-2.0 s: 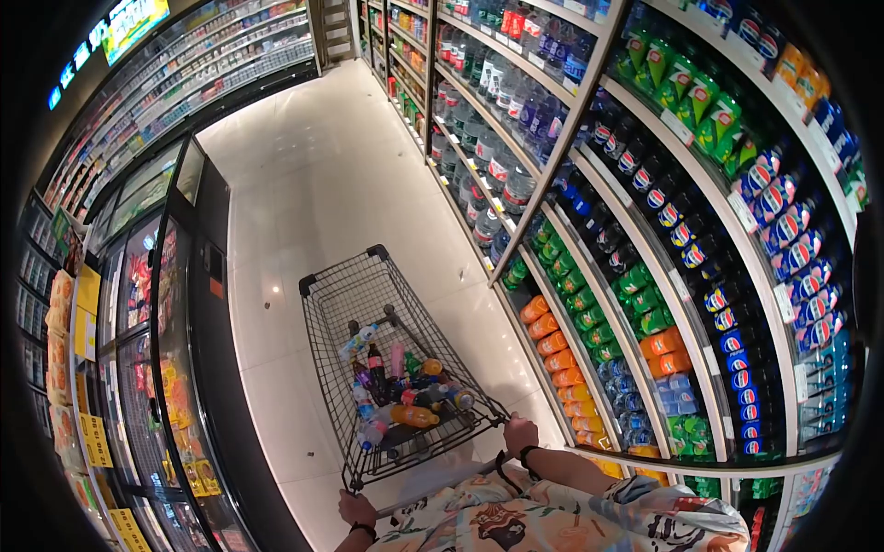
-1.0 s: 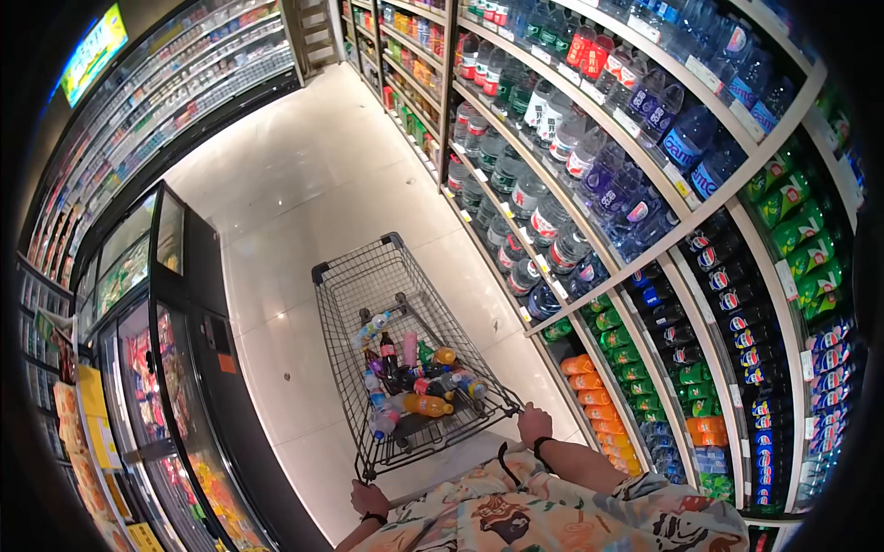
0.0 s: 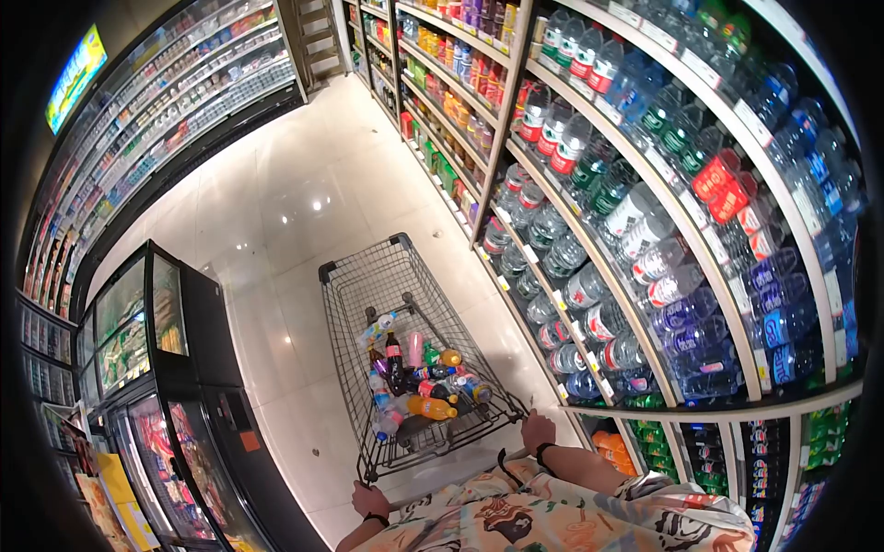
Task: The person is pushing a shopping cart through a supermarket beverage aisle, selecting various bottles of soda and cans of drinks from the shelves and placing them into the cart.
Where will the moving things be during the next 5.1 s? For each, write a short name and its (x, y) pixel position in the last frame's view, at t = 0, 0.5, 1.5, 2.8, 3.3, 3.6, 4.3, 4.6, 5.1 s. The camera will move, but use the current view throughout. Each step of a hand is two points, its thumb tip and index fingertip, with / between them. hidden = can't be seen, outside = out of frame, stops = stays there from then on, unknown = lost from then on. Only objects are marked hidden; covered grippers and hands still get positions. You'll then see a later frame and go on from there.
wire shopping cart: (410, 359) (372, 274) (340, 161) (325, 88) (323, 72) (324, 64) (325, 44) (324, 41) (323, 36)
left hand: (372, 491)/(366, 490) (318, 398)/(312, 397) (282, 240)/(279, 241) (282, 127)/(279, 129) (285, 103)/(282, 104) (287, 93)/(285, 94) (295, 63)/(292, 65) (296, 57)/(294, 59) (295, 51)/(293, 53)
right hand: (524, 422)/(532, 423) (475, 338)/(485, 340) (413, 191)/(420, 194) (373, 94)/(379, 95) (366, 74)/(371, 75) (363, 65)/(368, 65) (358, 43)/(362, 44) (358, 39)/(360, 40) (353, 34)/(357, 34)

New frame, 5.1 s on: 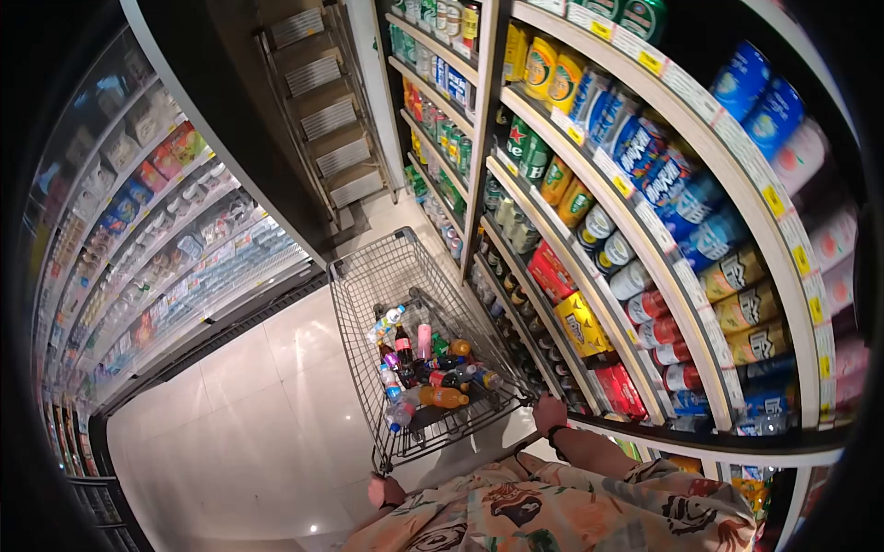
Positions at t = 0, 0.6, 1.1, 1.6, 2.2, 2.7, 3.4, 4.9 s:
wire shopping cart: (420, 348) (396, 275) (378, 214) (372, 182) (366, 168) (364, 162) (362, 146) (364, 163)
left hand: (385, 481)/(377, 479) (356, 402)/(350, 400) (333, 326)/(329, 326) (325, 278)/(320, 281) (319, 253)/(316, 257) (317, 241)/(315, 244) (313, 220)/(311, 222) (310, 244)/(307, 244)
right hand: (534, 405)/(543, 402) (506, 327)/(517, 326) (479, 257)/(486, 257) (462, 216)/(469, 217) (451, 197)/(458, 198) (447, 188)/(454, 189) (439, 163)/(440, 170) (440, 190)/(447, 191)

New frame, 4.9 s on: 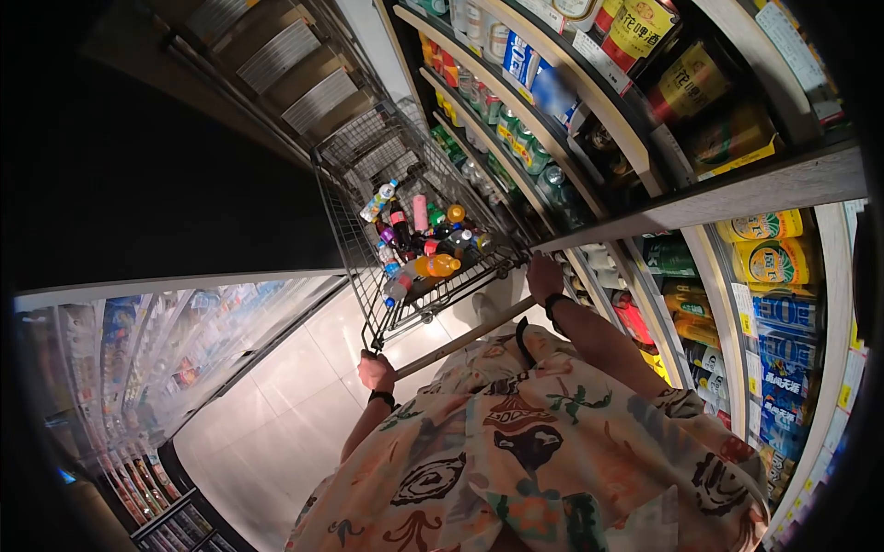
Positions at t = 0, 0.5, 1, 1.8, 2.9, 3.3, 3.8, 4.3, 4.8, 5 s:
wire shopping cart: (413, 225) (422, 262) (429, 308) (450, 373) (540, 430) (552, 444) (554, 477) (540, 511) (535, 528) (538, 532)
left hand: (378, 358)/(373, 356) (387, 394)/(382, 393) (398, 430)/(395, 430) (425, 474)/(421, 473) (488, 507)/(484, 506) (499, 516)/(494, 515) (509, 535)/(504, 534) outside outside outside
right hand: (530, 264)/(538, 262) (539, 314)/(546, 313) (541, 356)/(547, 356) (557, 411)/(563, 410) (610, 456)/(616, 454) (615, 467)/(621, 465) (616, 487)/(621, 484) (611, 504)/(613, 502) stops

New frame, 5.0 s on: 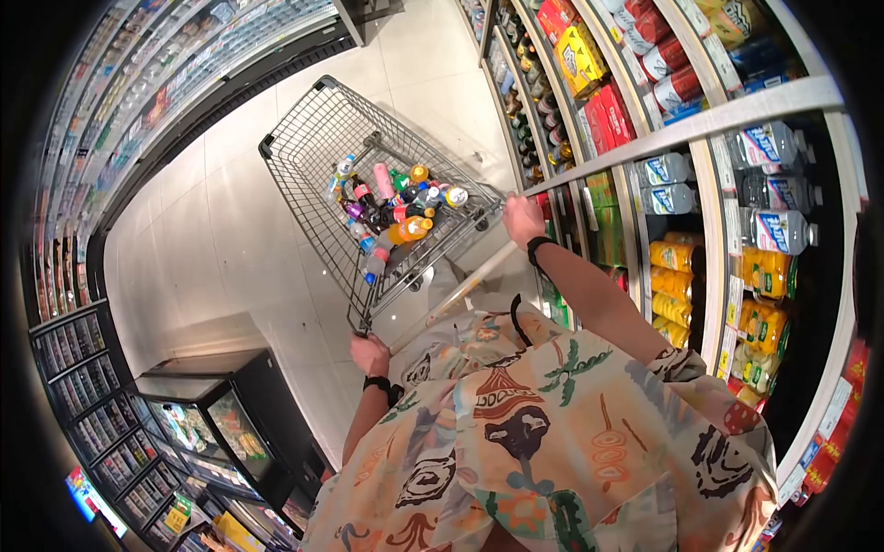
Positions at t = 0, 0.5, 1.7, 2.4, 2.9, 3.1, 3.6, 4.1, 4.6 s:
wire shopping cart: (376, 197) (395, 264) (477, 377) (526, 443) (531, 467) (531, 475) (522, 502) (529, 516) (537, 528)
left hand: (370, 335)/(363, 335) (383, 388)/(376, 387) (395, 444)/(389, 438) (450, 495)/(446, 492) (463, 513)/(458, 512) (465, 517)/(461, 516) (469, 532)/(465, 531) (482, 544)/(479, 543) (488, 550)/(484, 549)
right hand: (511, 211)/(513, 208) (523, 284)/(526, 281) (543, 431)/(548, 430) (570, 474)/(573, 471) (573, 492)/(576, 489) (572, 496)/(575, 492) (569, 512)/(572, 507) (570, 519)/(574, 517) (572, 532)/(573, 530)

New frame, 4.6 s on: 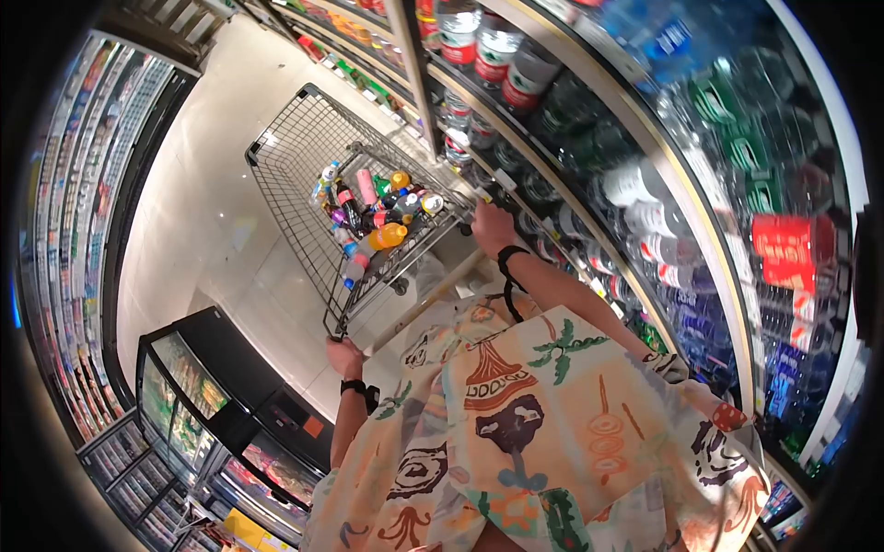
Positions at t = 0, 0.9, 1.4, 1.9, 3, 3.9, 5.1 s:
wire shopping cart: (355, 204) (569, 379) (587, 461) (632, 485) (679, 498) (688, 495) (695, 493)
left hand: (352, 342)/(345, 344) (449, 419)/(444, 418) (498, 463)/(492, 463) (534, 488)/(528, 488) (588, 506)/(583, 506) (621, 509)/(615, 510) (637, 506)/(632, 507)
right hand: (488, 223)/(491, 219) (590, 333)/(591, 331) (615, 383)/(615, 380) (635, 414)/(635, 410) (668, 450)/(667, 446) (711, 454)/(712, 451) (751, 481)/(756, 479)

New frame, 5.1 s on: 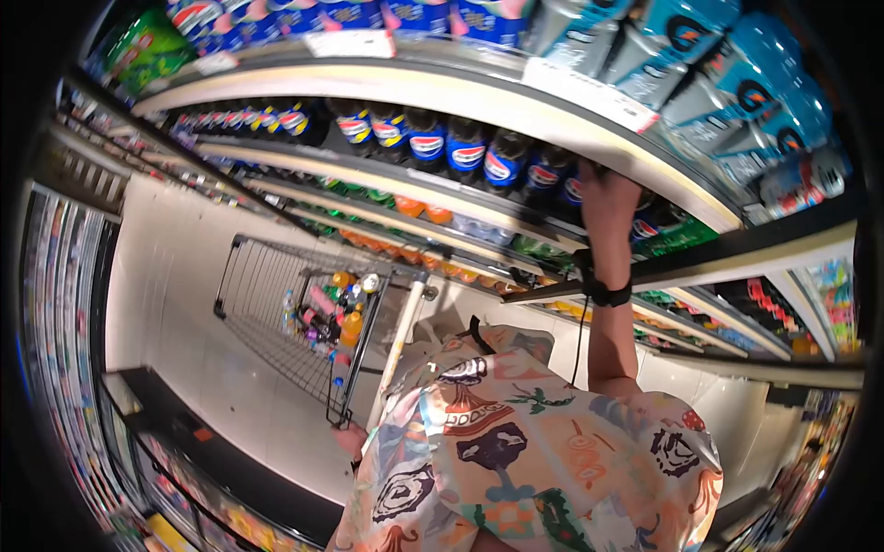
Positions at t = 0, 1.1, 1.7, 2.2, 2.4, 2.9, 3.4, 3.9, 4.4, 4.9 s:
wire shopping cart: (315, 315) (313, 345) stops
Pepsi bottle with blue cap and label: (577, 186) (606, 245) (404, 308) (378, 339) (369, 328) (370, 348) (368, 344) (327, 338) (354, 347) (358, 349)
left hand: (350, 423)/(336, 424) (346, 397)/(324, 391) (433, 338)/(414, 308) (398, 367)/(405, 339) (400, 340)/(374, 318) (383, 352)/(382, 330) (385, 341)/(374, 326) (354, 335)/(337, 329) (367, 350)/(356, 336) (363, 356)/(361, 337)
right hand: (582, 161)/(600, 142) (603, 245)/(623, 223) (377, 264)/(384, 240) (354, 296)/(339, 284) (345, 312)/(343, 291) (346, 303)/(336, 301) (350, 304)/(340, 295) (452, 307)/(458, 308) (475, 333)/(483, 338) (463, 336)/(464, 337)

